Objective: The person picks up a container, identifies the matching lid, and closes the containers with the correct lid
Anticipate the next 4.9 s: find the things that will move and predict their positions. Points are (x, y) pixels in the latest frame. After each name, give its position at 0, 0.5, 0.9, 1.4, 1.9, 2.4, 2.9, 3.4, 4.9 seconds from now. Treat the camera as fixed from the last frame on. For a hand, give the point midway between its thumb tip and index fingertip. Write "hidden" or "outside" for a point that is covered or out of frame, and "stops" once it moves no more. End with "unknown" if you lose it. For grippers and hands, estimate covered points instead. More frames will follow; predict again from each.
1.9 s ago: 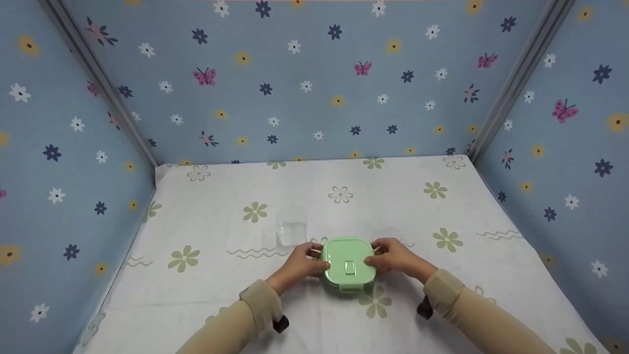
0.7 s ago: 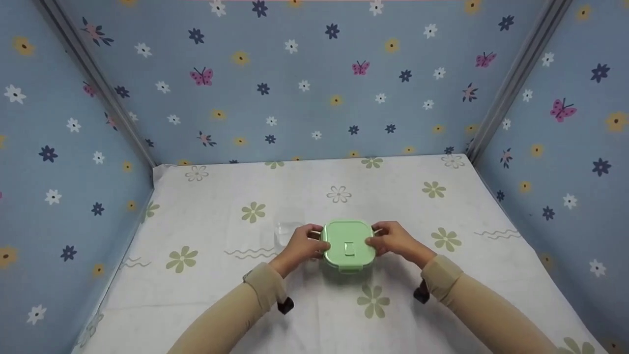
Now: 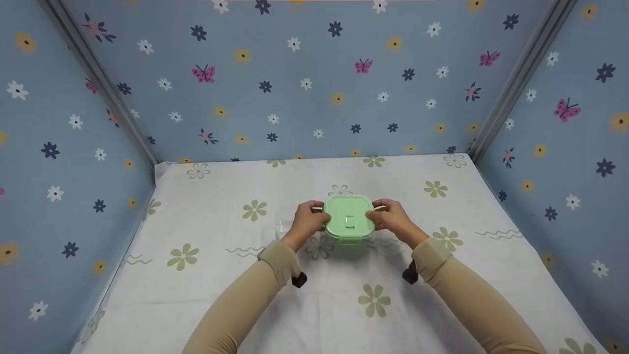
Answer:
left hand: (320, 206) (319, 197) (319, 194) (321, 197) (321, 199) (319, 198) (320, 190) (321, 191) (301, 203)

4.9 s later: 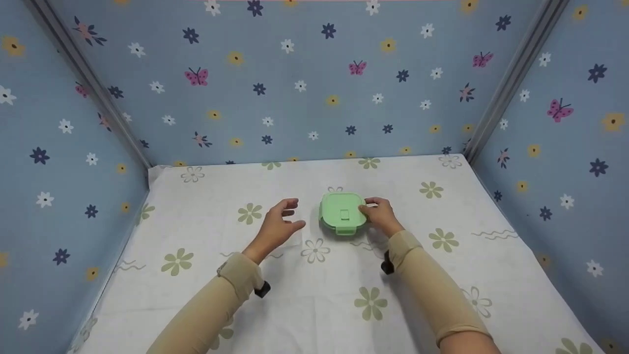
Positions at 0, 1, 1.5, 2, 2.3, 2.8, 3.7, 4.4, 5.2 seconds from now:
small clear plastic container: (284, 229) (284, 229) (284, 229) (284, 229) (286, 229) (286, 228) (288, 226) (298, 230) (317, 242)
left hand: (296, 206) (276, 215) (271, 219) (273, 220) (275, 220) (276, 220) (279, 217) (289, 222) (307, 233)
right hand: (355, 199) (355, 199) (355, 200) (355, 199) (355, 199) (355, 200) (357, 196) (352, 198) (344, 215)

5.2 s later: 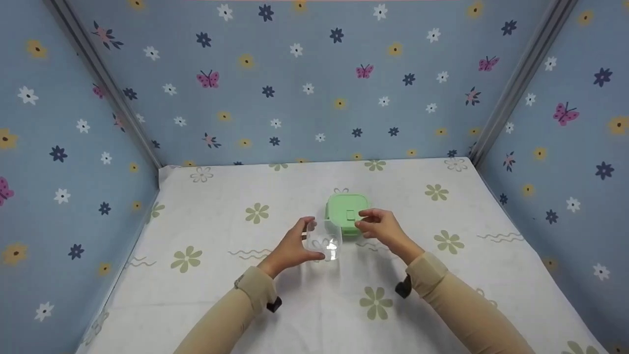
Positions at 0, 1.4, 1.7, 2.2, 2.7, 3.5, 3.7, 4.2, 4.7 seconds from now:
small clear plastic container: (323, 241) (336, 261) stops
left hand: (314, 232) (327, 253) (327, 257) stops
right hand: (350, 215) (344, 245) (345, 249) (346, 250) (355, 237) (379, 221) (382, 219) (384, 222) (384, 229)

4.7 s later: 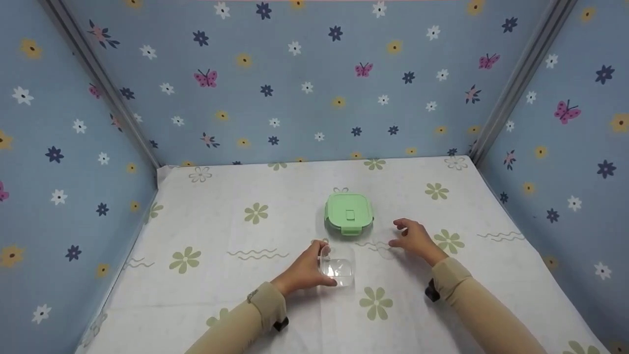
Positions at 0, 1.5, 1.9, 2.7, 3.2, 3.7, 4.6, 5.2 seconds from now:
translucent plastic lid: (389, 243) (389, 243) (389, 243) (389, 244) (388, 240) (392, 234) (368, 223) (354, 227)
left hand: (327, 260) (326, 260) (326, 260) (326, 258) (325, 257) (320, 239) (321, 219) (331, 218)
right hand: (384, 228) (385, 231) (385, 230) (386, 228) (384, 227) (383, 220) (367, 214) (354, 219)

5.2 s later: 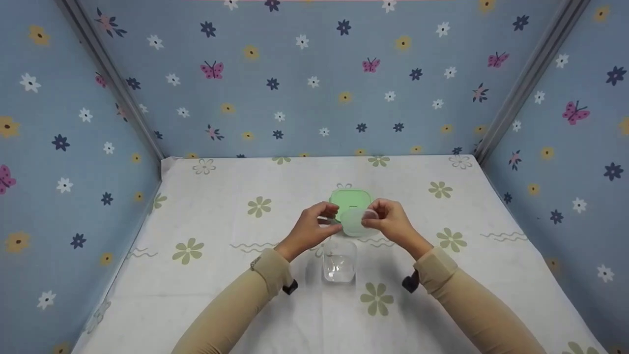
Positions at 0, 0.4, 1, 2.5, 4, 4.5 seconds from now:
translucent plastic lid: (359, 222) (352, 226) (346, 229) (344, 228) (343, 241) (341, 244)
left hand: (334, 213) (338, 217) (334, 220) (325, 225) (330, 237) (328, 239)
right hand: (358, 215) (351, 219) (346, 220) (347, 218) (349, 230) (346, 236)

